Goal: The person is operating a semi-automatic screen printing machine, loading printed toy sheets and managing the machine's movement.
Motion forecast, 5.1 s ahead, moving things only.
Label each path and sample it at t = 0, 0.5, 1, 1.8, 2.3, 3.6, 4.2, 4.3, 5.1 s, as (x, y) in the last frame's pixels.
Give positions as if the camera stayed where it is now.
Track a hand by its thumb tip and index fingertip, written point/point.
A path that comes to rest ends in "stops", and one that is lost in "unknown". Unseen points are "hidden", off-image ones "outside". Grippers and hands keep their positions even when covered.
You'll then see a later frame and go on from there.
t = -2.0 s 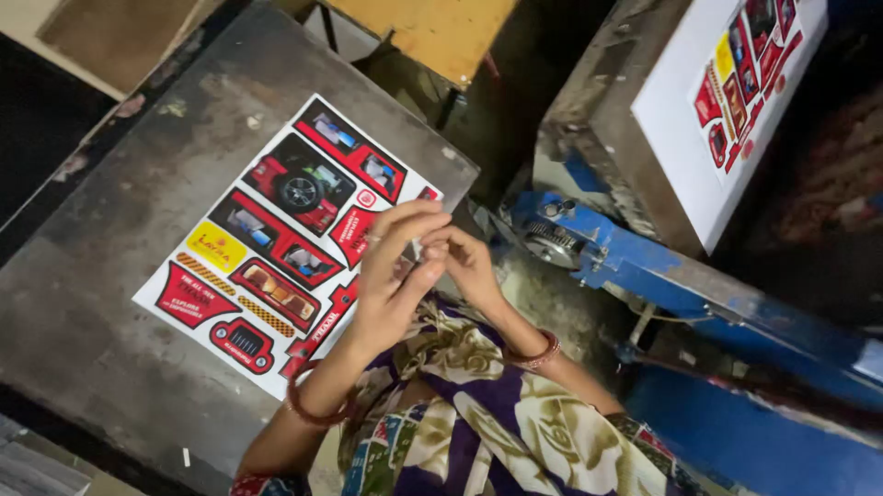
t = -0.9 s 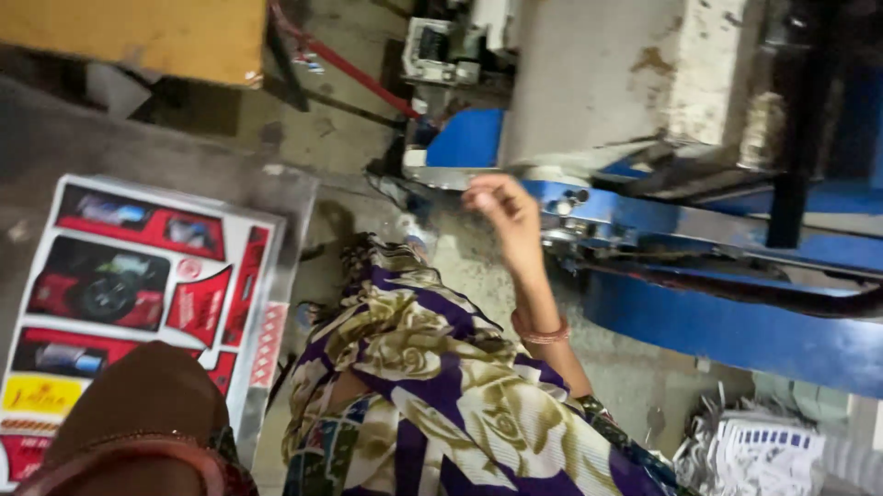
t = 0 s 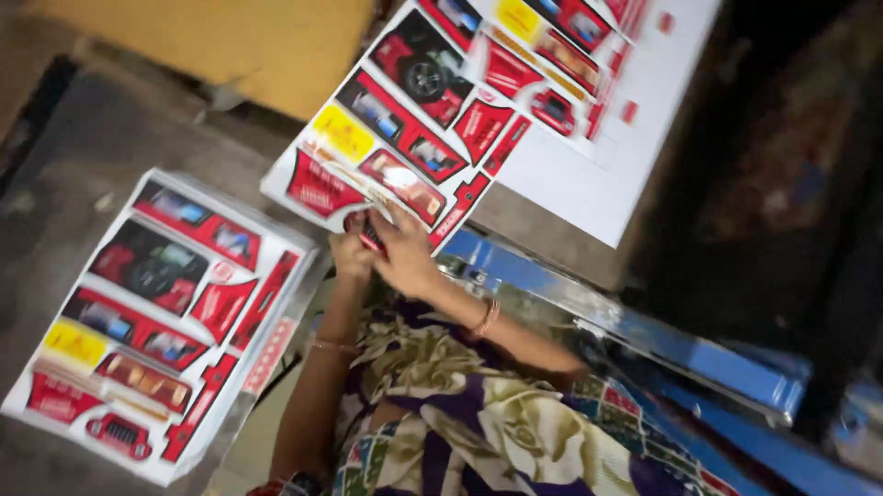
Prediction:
red toy car sticker sheet: (400, 127) (102, 357) (125, 348) (189, 330) (189, 330) hidden hidden hidden hidden
red toy car sticker sheet: (559, 34) (559, 34) hidden hidden (556, 96) (197, 344) (194, 334) (198, 327) (216, 298)
left hand: (353, 218)/(357, 219) (71, 445)/(64, 438) (57, 373)/(50, 360) (328, 229)/(320, 208) (385, 239)/(385, 224) (105, 362)/(83, 364) (85, 359)/(67, 367) (88, 356)/(75, 364) (97, 334)/(99, 336)
right hand: (369, 242)/(384, 197) (246, 340)/(224, 308) (328, 272)/(307, 234) (701, 248)/(679, 237) (476, 173)/(514, 144) (337, 296)/(334, 253) (311, 242)/(331, 238) (312, 240)/(332, 238) (328, 223)/(347, 223)

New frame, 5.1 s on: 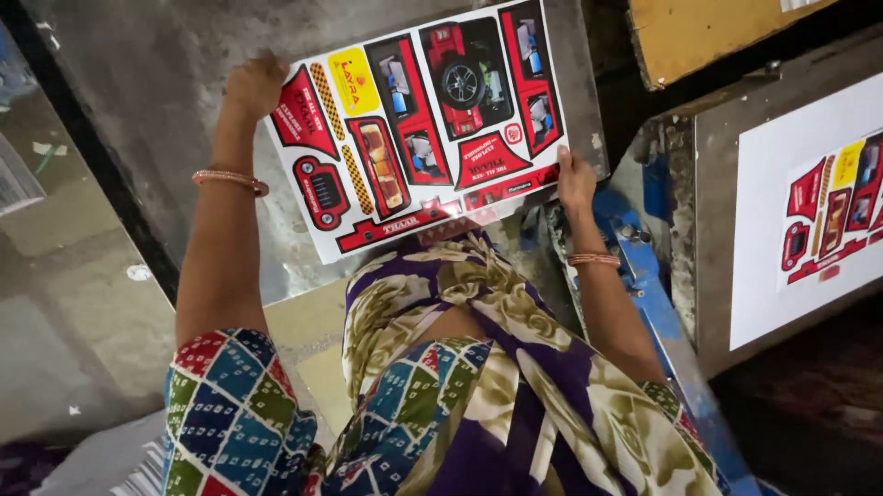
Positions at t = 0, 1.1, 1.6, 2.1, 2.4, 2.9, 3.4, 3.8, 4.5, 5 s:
red toy car sticker sheet: (421, 127) (392, 128) (407, 150) (407, 150) (407, 150) hidden hidden hidden hidden hidden
red toy car sticker sheet: (842, 207) hidden hidden outside (677, 168) (389, 152) (399, 146) (408, 159) stops
red toy car sticker sheet: hidden hidden hidden hidden outside outside hidden hidden outside (495, 142)
left hand: (284, 67)/(277, 69) (248, 69)/(238, 71) (552, 157)/(558, 130) (670, 242)/(674, 232) (536, 163)/(528, 167) (241, 153)/(229, 143) (251, 88)/(253, 91) (457, 128)/(452, 107) (627, 260)/(633, 247) (381, 135)/(368, 133)
right hand: (561, 145)/(563, 157) (581, 197)/(579, 189) (739, 332)/(737, 332) (797, 261)/(842, 281) (614, 232)/(643, 200) (464, 224)/(480, 172) (527, 201)/(553, 159) (577, 255)/(588, 240) (874, 315)/outside (567, 239)/(569, 218)

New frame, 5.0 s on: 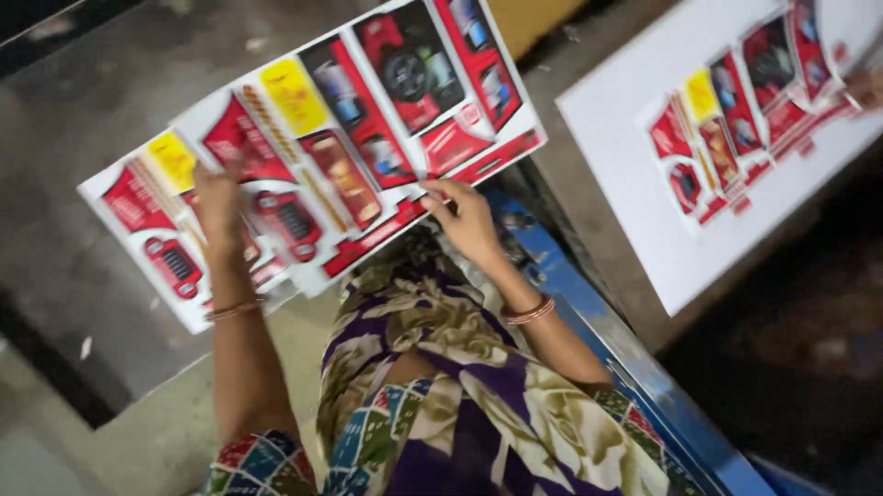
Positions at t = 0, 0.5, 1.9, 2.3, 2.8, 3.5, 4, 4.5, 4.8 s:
red toy car sticker sheet: (366, 138) (301, 202) (220, 203) (220, 203) hidden hidden hidden hidden hidden
red toy car sticker sheet: (742, 113) (742, 113) (742, 113) (485, 164) (252, 258) (272, 234) (235, 246) stops
red toy car sticker sheet: hidden hidden hidden (717, 114) (717, 114) hidden hidden (818, 262) (531, 220)
left hand: (245, 158)/(233, 159) (132, 201)/(112, 192) (490, 205)/(492, 191) (366, 174)/(367, 176) (160, 238)/(135, 230) (152, 199)/(139, 189) (438, 216)/(442, 195) (520, 258)/(525, 244) (395, 201)/(395, 196)
right hand: (424, 203)/(424, 184) (396, 241)/(392, 168) (836, 255)/(824, 245) (429, 229)/(438, 196) (365, 285)/(366, 225) (418, 262)/(429, 223) (809, 421)/(798, 412) (658, 244)/(699, 245) (448, 287)/(466, 247)

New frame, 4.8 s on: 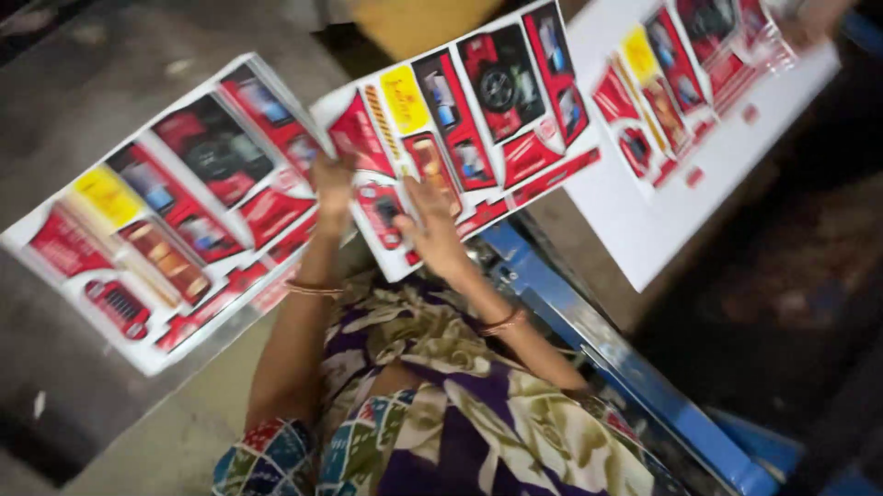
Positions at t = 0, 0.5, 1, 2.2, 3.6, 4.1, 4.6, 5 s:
red toy car sticker sheet: (462, 135) (197, 223) (219, 210) (243, 228) hidden hidden hidden hidden
red toy car sticker sheet: (683, 72) (683, 72) hidden (674, 156) (232, 251) (170, 244) stops
red toy car sticker sheet: hidden hidden hidden hidden hidden hidden (728, 189) (388, 199)
left hand: (345, 157)/(345, 153) (86, 255)/(72, 245) (88, 200)/(97, 205) (482, 211)/(484, 187) (83, 236)/(71, 232) (367, 210)/(363, 186) (465, 235)/(467, 216) (291, 193)/(290, 196)
right hand: (394, 220)/(409, 180) (325, 259)/(313, 211) (393, 214)/(401, 164) (548, 189)/(594, 174) (360, 261)/(365, 216) (658, 321)/(652, 320) (627, 216)/(663, 216) (364, 271)/(375, 233)

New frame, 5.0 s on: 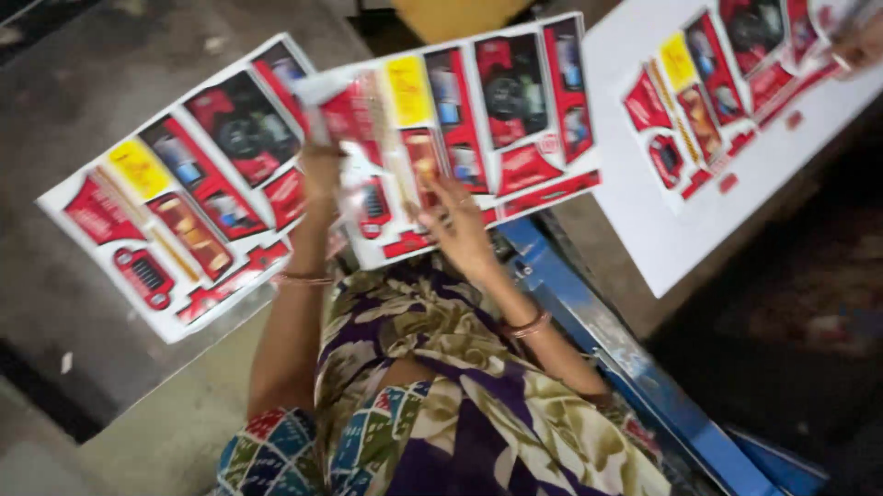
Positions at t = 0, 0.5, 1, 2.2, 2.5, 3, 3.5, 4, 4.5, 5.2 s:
red toy car sticker sheet: (455, 138) (219, 231) (220, 213) (292, 243) (292, 243) hidden hidden hidden hidden hidden
red toy car sticker sheet: (724, 83) (724, 83) hidden (731, 198) (424, 194) (217, 259) (236, 247) (257, 265) (257, 265) hidden
red toy car sticker sheet: hidden hidden hidden hidden (746, 147) hidden hidden hidden (779, 239) (228, 290)
left hand: (336, 146)/(335, 149) (87, 250)/(56, 238) (103, 208)/(103, 202) (527, 230)/(529, 212) (303, 200)/(297, 198) (89, 275)/(62, 264) (102, 228)/(94, 216) (453, 236)/(456, 216) (511, 264)/(513, 248) (133, 276)/(125, 275)
right hand: (421, 216)/(432, 178) (361, 261)/(359, 201) (402, 223)/(411, 179) (587, 220)/(615, 209) (434, 257)/(440, 227) (369, 274)/(359, 220) (406, 251)/(413, 208) (650, 341)/(640, 339) (697, 260)/(718, 258) (352, 284)/(353, 254)

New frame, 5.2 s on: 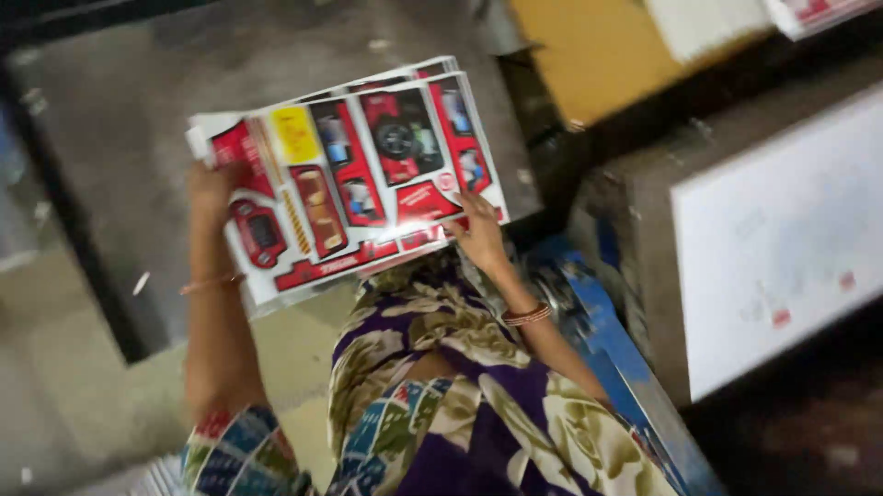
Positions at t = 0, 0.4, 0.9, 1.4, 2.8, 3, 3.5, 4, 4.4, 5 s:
red toy car sticker sheet: (352, 186) (351, 191) (334, 185) (334, 181) (334, 181) (334, 181) (334, 181) (334, 181) (334, 181) hidden
red toy car sticker sheet: hidden hidden hidden hidden outside hidden hidden hidden (738, 250) (302, 208)
left hand: (236, 162)/(226, 160) (242, 140)/(234, 134) (237, 140)/(223, 136) (237, 136)/(220, 130) (514, 339)/(555, 253) (560, 320)/(555, 241) (617, 281)/(583, 320) (547, 251)/(550, 252) (549, 233)/(557, 232) (188, 201)/(179, 191)
right hand: (449, 223)/(460, 194) (475, 239)/(489, 190) (458, 228)/(481, 190) (375, 212)/(394, 164) (550, 298)/(547, 216) (539, 259)/(554, 222) (522, 317)/(519, 310) outside (597, 244)/(643, 236) (389, 252)/(394, 225)

